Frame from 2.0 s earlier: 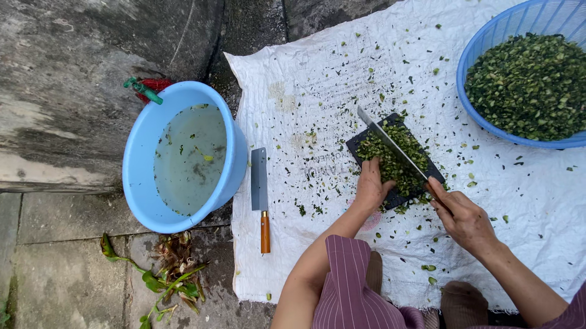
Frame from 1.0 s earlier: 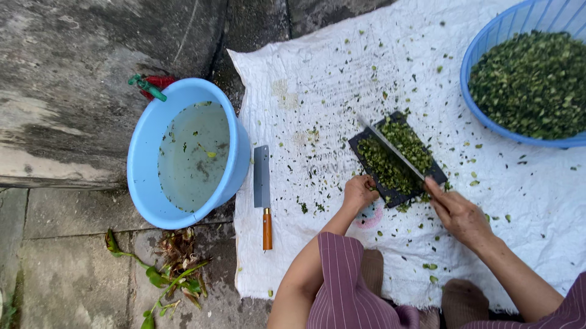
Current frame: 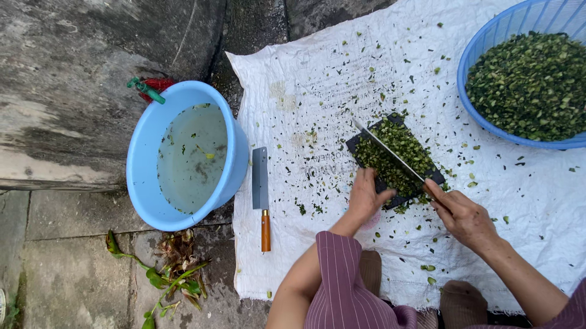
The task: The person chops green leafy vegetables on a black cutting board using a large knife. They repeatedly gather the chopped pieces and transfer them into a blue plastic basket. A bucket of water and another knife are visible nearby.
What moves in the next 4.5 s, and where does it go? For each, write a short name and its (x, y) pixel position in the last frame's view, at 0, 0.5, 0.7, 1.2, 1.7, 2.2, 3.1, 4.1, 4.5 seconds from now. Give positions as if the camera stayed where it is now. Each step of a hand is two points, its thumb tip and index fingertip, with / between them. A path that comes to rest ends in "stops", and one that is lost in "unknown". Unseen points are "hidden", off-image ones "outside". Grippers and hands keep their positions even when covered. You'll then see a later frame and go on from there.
large cleaver with dark wooden handle: (401, 163) (412, 156) (416, 162) (433, 150) (443, 164) (437, 175) (398, 164) (406, 155) (420, 157)
left hand: (390, 192)/(374, 175) (380, 164)/(372, 149) (379, 149)/(358, 129) (348, 159)/(347, 140) (366, 149)/(365, 141) (399, 144)/(388, 123) (384, 174)/(373, 157) (367, 163)/(362, 155) (353, 139)/(373, 121)
right hand: (433, 206)/(427, 179) (442, 205)/(440, 178) (441, 209)/(440, 180) (465, 196)/(456, 171) (466, 221)/(475, 189) (445, 230)/(463, 204) (427, 206)/(420, 180) (435, 204)/(433, 179) (442, 210)/(444, 182)

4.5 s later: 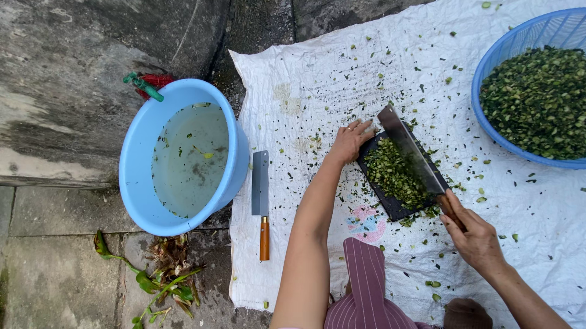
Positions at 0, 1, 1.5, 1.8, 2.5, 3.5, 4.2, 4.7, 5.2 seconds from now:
large cleaver with dark wooden handle: (422, 166) (442, 148) (418, 156) (405, 169) (424, 161) (427, 192) (405, 186) (554, 122) (568, 130)
pile of chopped greens: (397, 172) (397, 172) (393, 161) (397, 168) (397, 168) (392, 175) (383, 165) (540, 78) hidden
left hand: (354, 144)/(375, 127) (421, 202)/(431, 194) (396, 177)/(401, 173) (370, 179)/(363, 168) (383, 151)/(368, 129) (412, 175)/(383, 147) (399, 158)/(382, 140) (545, 93)/(523, 48) (502, 147)/(576, 160)
right hand: (442, 221)/(446, 192) (457, 212)/(472, 181) (442, 216)/(446, 188) (430, 221)/(429, 194) (458, 211)/(455, 183) (441, 246)/(456, 221) (416, 233)/(426, 208) (520, 195)/(568, 163) (537, 201)/(560, 176)

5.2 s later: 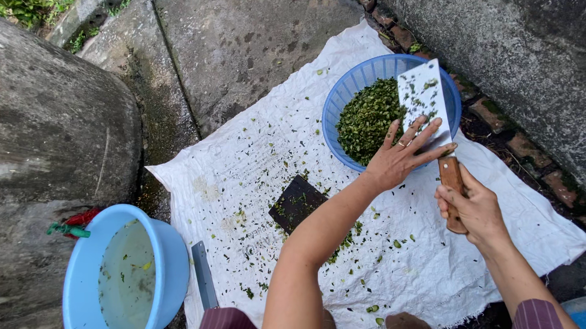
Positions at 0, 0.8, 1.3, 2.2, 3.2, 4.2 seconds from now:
large cleaver with dark wooden handle: (431, 128) (436, 134) (422, 157) (384, 192) (373, 200) (348, 217)
black cutting board: (308, 216) (308, 216) (308, 216) (308, 216) (323, 210) (312, 197)
left hand: (399, 156)/(449, 147) (373, 127)/(364, 108) (414, 153)/(457, 146) (324, 178)/(314, 158) (298, 188)/(296, 191) (307, 209)/(301, 204)
right hand: (440, 190)/(448, 162) (455, 208)/(463, 169) (458, 219)/(460, 197) (426, 246)/(425, 215) (411, 245)/(408, 217) (384, 256)/(381, 242)

